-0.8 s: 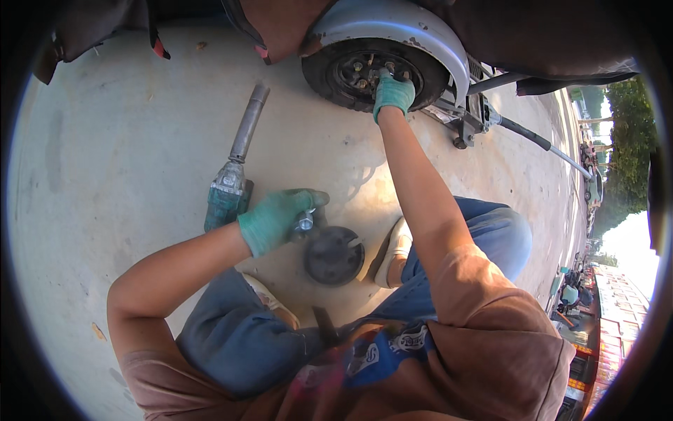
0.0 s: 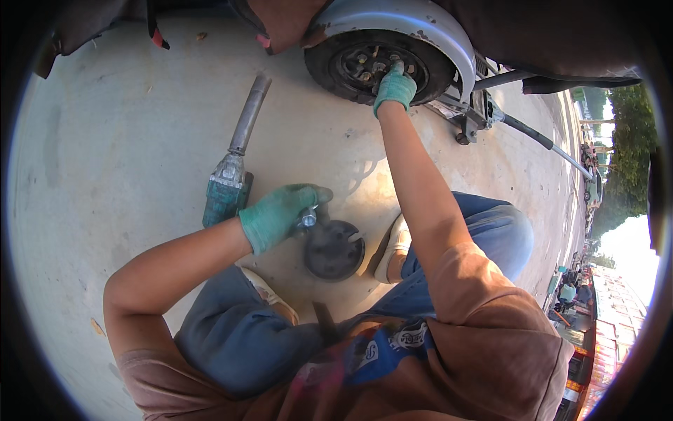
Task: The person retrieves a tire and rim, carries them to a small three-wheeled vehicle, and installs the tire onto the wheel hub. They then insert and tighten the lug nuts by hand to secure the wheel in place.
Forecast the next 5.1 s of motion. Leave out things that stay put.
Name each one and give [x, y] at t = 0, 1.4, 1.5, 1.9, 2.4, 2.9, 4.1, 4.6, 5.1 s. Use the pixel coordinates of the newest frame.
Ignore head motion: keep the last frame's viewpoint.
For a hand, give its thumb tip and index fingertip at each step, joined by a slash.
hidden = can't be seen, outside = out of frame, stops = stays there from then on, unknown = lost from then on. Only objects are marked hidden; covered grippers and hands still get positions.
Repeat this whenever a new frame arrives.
silver lug nut: [399, 65] [396, 61] [398, 60] [394, 61] [382, 59] hidden hidden [385, 63] [392, 62]
handful of silver lug nuts: [308, 218] [311, 210] [310, 207] [308, 206] [297, 204] [306, 222] [296, 206] [309, 214] [315, 187]
left hand: [325, 189]/[324, 208] [325, 178]/[324, 201] [326, 173]/[325, 202] [319, 167]/[316, 204] [302, 159]/[299, 196] [318, 188]/[312, 212] [305, 188]/[309, 190] [316, 200]/[322, 198] [321, 131]/[323, 141]
right hand: [394, 57]/[387, 70] [398, 61]/[392, 63] [396, 60]/[393, 64] [404, 66]/[390, 65] [390, 63]/[378, 68] [395, 65]/[387, 70] [367, 50]/[365, 58] [394, 67]/[382, 67] [335, 127]/[329, 117]

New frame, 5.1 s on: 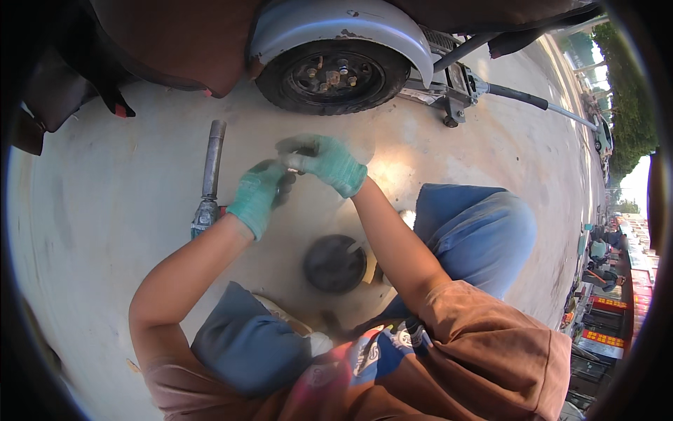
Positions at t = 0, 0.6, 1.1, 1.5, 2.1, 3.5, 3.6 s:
silver lug nut: [292, 168] [339, 112] [351, 87] [351, 82] stops
handful of silver lug nuts: [287, 213] [288, 181] hidden hidden hidden hidden hidden
left hand: [281, 158]/[287, 167] [281, 160]/[300, 162] [309, 200]/[308, 194] [312, 209]/[302, 206] [313, 212]/[302, 210] stops
right hand: [290, 152]/[287, 142] [349, 109]/[341, 101] [355, 90]/[355, 89] [356, 81]/[359, 84] [357, 81]/[350, 86] stops

